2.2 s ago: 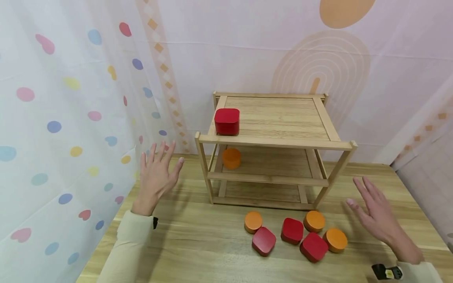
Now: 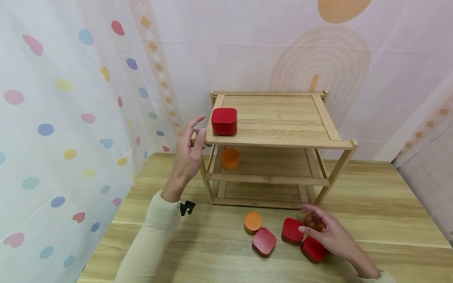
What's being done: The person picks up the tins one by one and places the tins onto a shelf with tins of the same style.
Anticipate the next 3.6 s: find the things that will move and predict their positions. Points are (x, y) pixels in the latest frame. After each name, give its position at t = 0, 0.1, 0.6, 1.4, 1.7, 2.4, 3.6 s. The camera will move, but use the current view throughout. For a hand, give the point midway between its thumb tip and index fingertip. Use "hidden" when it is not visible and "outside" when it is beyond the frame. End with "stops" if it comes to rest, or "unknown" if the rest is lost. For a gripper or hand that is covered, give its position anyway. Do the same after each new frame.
red square tin: (292, 231) (292, 231) (292, 230) (293, 229) (292, 229) (296, 223) (297, 207)
right hand: (288, 216) (286, 218) (280, 225) (278, 227) (278, 226) (281, 221) (283, 205)

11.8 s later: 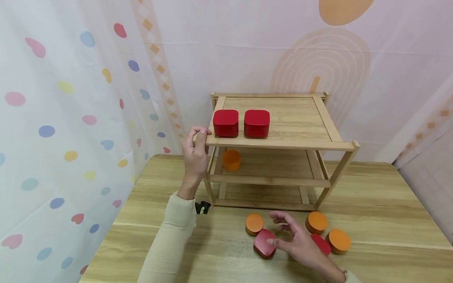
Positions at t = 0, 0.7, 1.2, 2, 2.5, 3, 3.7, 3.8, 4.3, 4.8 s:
red square tin: (265, 244) (266, 243) (265, 243) (266, 242) (265, 242) (267, 239) (270, 232) (271, 231) (275, 222) (280, 211)
right hand: (257, 225) (253, 234) (251, 237) (252, 240) (252, 240) (254, 235) (257, 229) (257, 228) (262, 219) (268, 209)

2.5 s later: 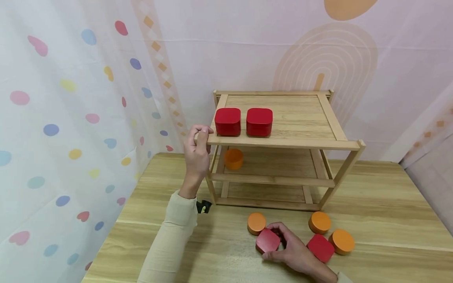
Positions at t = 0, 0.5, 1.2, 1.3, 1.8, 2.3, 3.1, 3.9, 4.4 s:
red square tin: (268, 242) (269, 239) (273, 232) (274, 231) (278, 222) (282, 211) (287, 195) (294, 181) (307, 163)
right hand: (254, 240) (256, 235) (259, 229) (260, 228) (264, 219) (270, 209) (277, 191) (285, 178) (299, 160)

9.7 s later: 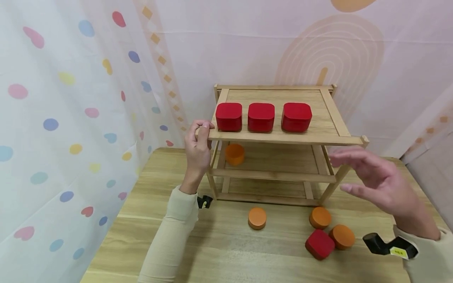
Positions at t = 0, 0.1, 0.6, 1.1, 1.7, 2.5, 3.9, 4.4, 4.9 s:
right hand: (327, 173) (325, 181) (316, 209) (315, 223) (314, 233) (309, 240) (307, 242) (303, 241) (299, 237)

